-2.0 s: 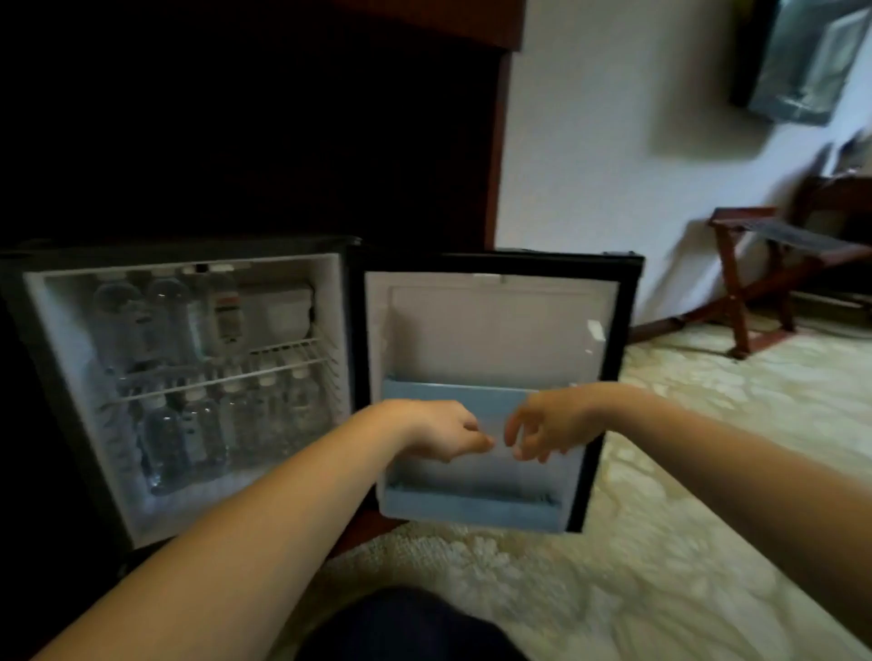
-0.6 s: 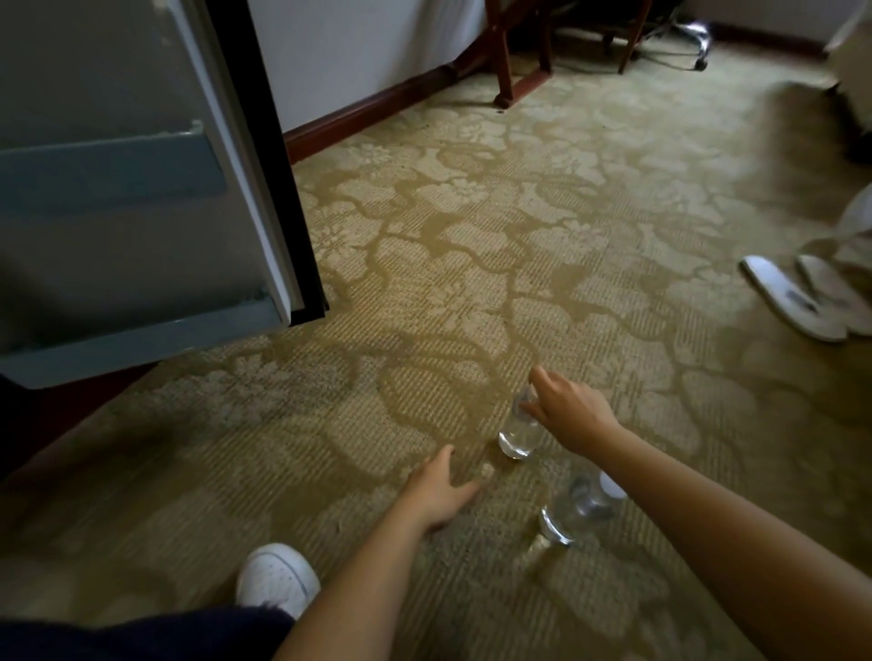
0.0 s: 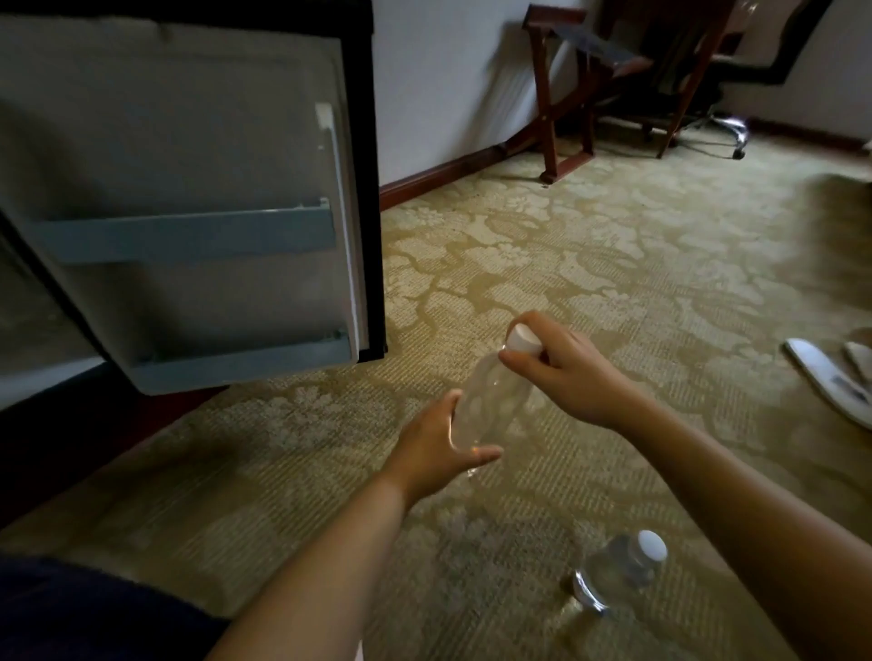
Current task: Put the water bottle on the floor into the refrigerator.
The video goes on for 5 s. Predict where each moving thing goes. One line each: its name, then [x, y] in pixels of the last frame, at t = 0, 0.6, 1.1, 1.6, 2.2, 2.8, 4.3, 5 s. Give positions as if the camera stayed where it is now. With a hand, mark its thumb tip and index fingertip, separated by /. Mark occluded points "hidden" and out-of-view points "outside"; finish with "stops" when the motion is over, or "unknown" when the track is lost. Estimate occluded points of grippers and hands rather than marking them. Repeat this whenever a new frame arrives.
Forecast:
clear water bottle with white cap: [492, 398] [258, 230] outside outside outside outside outside outside
left hand: [507, 451]/[480, 401] [271, 288]/[261, 245] outside outside outside outside outside outside
right hand: [498, 348]/[504, 344] [257, 122]/[286, 141] outside outside outside outside outside outside

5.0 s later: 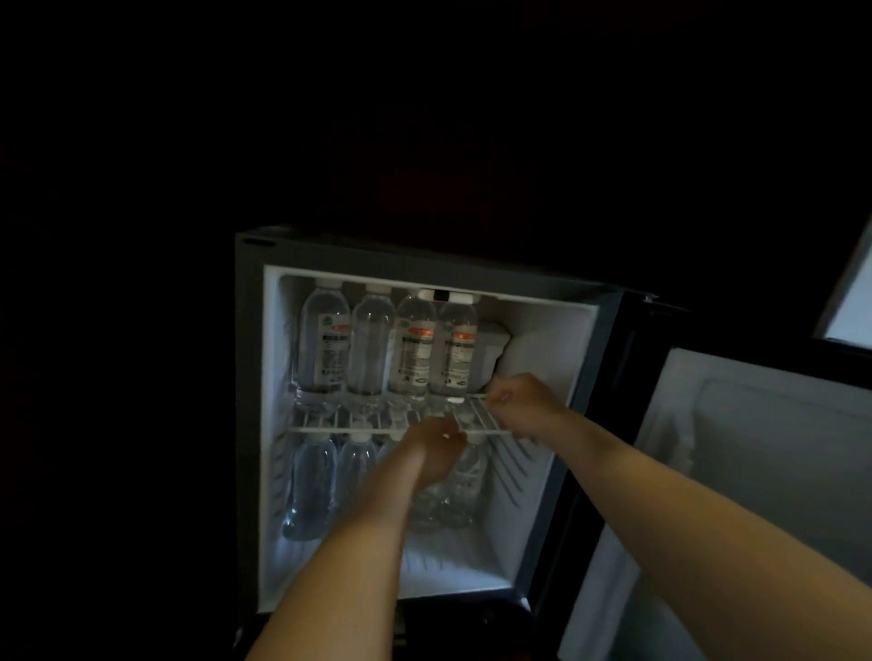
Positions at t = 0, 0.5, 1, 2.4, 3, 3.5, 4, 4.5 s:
left hand: [459, 433]/[457, 440] [543, 528]/[519, 534] outside unknown
right hand: [487, 403]/[486, 415] [617, 521]/[604, 519] outside unknown

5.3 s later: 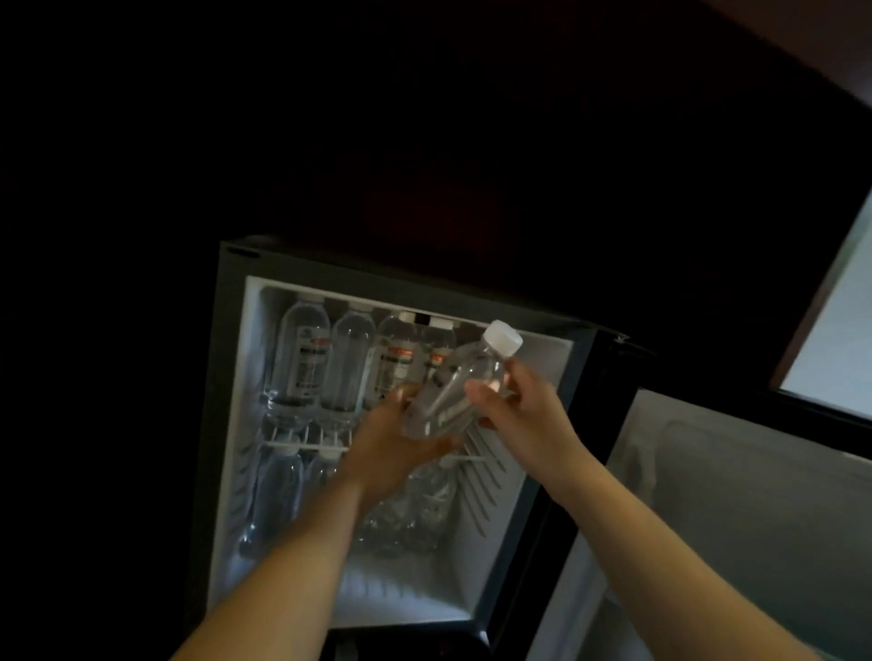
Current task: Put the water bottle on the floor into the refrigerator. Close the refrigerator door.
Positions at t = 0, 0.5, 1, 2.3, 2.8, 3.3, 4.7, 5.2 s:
clear water bottle with white cap: [456, 386] [483, 378] [486, 390] [476, 380] [476, 380] [476, 380] hidden hidden
mini refrigerator door: [729, 552] [729, 552] [729, 552] [729, 552] [729, 552] [729, 552] [819, 582] outside
left hand: [461, 436]/[443, 394] [458, 416]/[439, 394] [471, 441]/[462, 402] [459, 471]/[458, 484] [408, 481]/[394, 498] [558, 372]/[545, 401] [856, 383]/[769, 368] outside/[773, 382]
right hand: [463, 380]/[462, 366] [486, 367]/[496, 349] [481, 366]/[497, 364] [477, 421]/[478, 420] [537, 509]/[528, 505] [680, 365]/[663, 383] outside outside

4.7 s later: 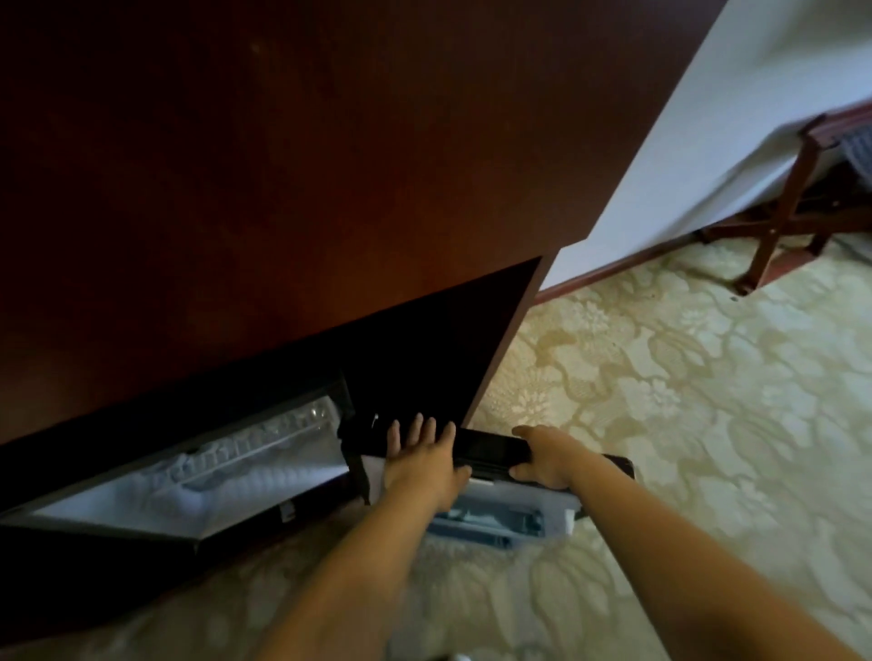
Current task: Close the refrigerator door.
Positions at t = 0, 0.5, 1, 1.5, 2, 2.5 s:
mini refrigerator door: [493, 474] [467, 537] [380, 560] [316, 501] [298, 459] [293, 451]
left hand: [469, 460]/[451, 412] [452, 530]/[424, 463] outside/[263, 609] outside [61, 604]/outside [68, 591]/outside
right hand: [512, 469]/[513, 431] [482, 543]/[502, 517] [319, 656]/[374, 642] [167, 605]/[203, 623] [146, 515]/[159, 552] [148, 499]/[163, 526]

